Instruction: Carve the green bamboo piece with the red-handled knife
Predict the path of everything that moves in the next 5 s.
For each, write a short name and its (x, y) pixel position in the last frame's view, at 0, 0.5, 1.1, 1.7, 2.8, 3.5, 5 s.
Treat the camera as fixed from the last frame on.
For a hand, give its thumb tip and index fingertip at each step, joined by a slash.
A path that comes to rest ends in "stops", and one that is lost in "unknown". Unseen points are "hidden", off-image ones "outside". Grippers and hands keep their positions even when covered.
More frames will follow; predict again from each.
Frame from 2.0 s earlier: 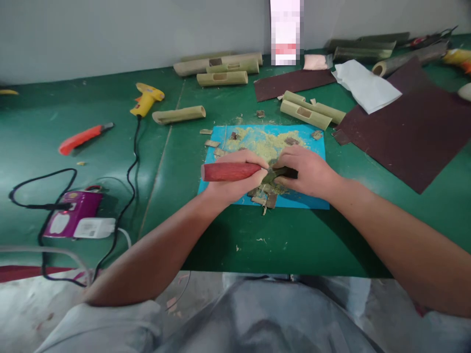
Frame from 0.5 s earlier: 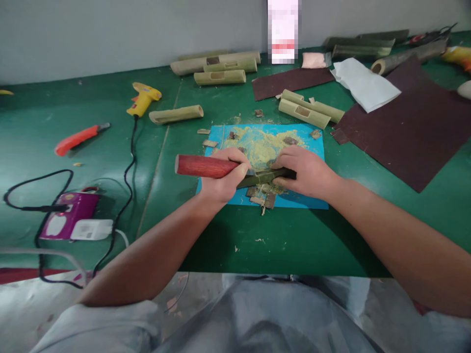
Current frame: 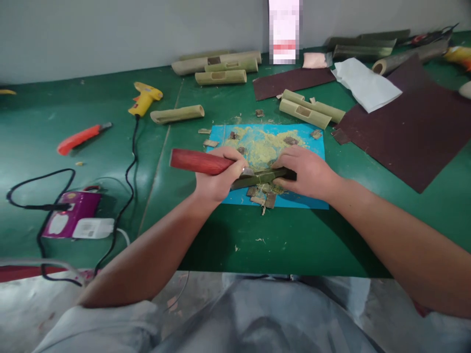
red-handled carving knife: (207, 163) (215, 162) (221, 163) (219, 169) (211, 166) (214, 179) (218, 176)
left hand: (243, 163)/(244, 170) (249, 161)/(248, 165) (256, 169)/(256, 170) (259, 173)/(259, 173) (250, 166)/(251, 171) (254, 179)/(258, 180) (254, 183)/(256, 177)

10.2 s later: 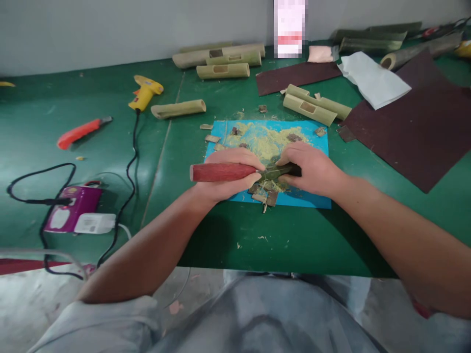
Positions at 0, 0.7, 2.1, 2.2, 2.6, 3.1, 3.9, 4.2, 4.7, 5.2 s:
red-handled carving knife: (226, 174) (237, 173) (216, 163) (220, 165) (237, 172) (236, 170) (238, 171) (238, 171) (214, 163) (226, 167)
left hand: (261, 174)/(263, 174) (269, 176)/(273, 171) (253, 168)/(255, 172) (255, 168)/(258, 169) (270, 175)/(271, 169) (267, 172)/(269, 171) (271, 175)/(271, 168) (269, 174)/(271, 171) (253, 163)/(252, 167) (257, 162)/(261, 158)
right hand: (282, 176)/(280, 170) (283, 175)/(281, 170) (283, 176)/(282, 171) (283, 175)/(282, 171) (284, 174)/(281, 171) (283, 174)/(281, 171) (283, 174)/(281, 171) (284, 174)/(281, 171) (282, 174)/(280, 170) (283, 161)/(280, 162)

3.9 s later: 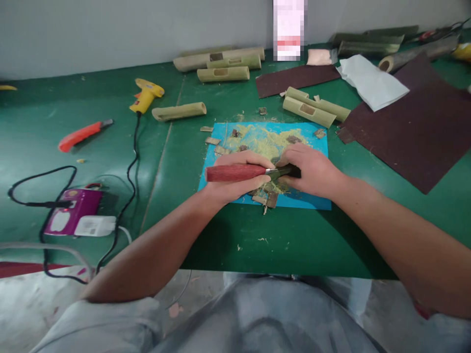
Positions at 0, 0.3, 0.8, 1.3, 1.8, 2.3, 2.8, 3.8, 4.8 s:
red-handled carving knife: (238, 174) (238, 173) (214, 166) (226, 169) (229, 170) (239, 171) (238, 170) (236, 166) (236, 162)
dark green bamboo piece: (273, 174) (273, 174) (268, 174) (271, 166) (271, 167) (275, 170) (274, 170) (276, 168) (267, 160)
left hand: (270, 177)/(271, 170) (269, 176)/(271, 173) (253, 165)/(252, 169) (257, 164)/(260, 160) (259, 164)/(262, 162) (268, 175)/(269, 165) (269, 173)/(270, 166) (265, 165)/(267, 171) (252, 149)/(252, 145)
right hand: (283, 176)/(281, 173) (283, 175)/(280, 172) (282, 176)/(280, 172) (283, 162)/(280, 164) (281, 170)/(277, 166) (279, 169)/(274, 169) (279, 168)/(273, 169) (278, 170)/(275, 169) (286, 163)/(283, 155)

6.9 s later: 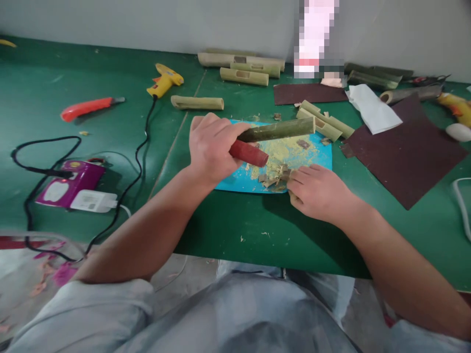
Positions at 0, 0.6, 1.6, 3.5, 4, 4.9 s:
red-handled carving knife: (243, 150) (236, 145) (239, 147) (221, 184) (257, 167) (256, 169)
dark green bamboo piece: (275, 130) (271, 118) (270, 122) (276, 179) (289, 178) (286, 176)
blue cutting mat: (277, 160) (276, 146) (275, 149) (276, 161) stops
left hand: (259, 155)/(253, 130) (253, 142)/(246, 122) (249, 136)/(242, 126) (263, 177)/(262, 164) (287, 170)/(284, 173) (290, 174)/(286, 172)
right hand: (293, 188)/(293, 193) (311, 161)/(304, 163) (316, 160)/(310, 159) (289, 182)/(291, 178) (290, 183)/(291, 179) (287, 180)/(291, 177)

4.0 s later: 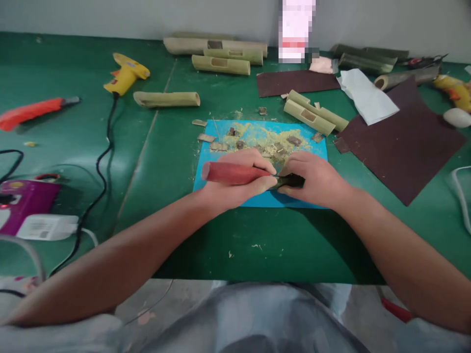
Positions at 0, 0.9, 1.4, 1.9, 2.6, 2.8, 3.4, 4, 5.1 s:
red-handled carving knife: (240, 175) (238, 178) (232, 183) (237, 178) (237, 179) (239, 184) (224, 182) (238, 174) (237, 175)
left hand: (275, 177)/(273, 178) (279, 181)/(275, 178) (274, 197)/(272, 179) (275, 186)/(271, 177) (276, 183)/(275, 179) (275, 182)/(277, 183) (268, 174)/(262, 183) (274, 180)/(274, 175) (274, 177)/(273, 175)

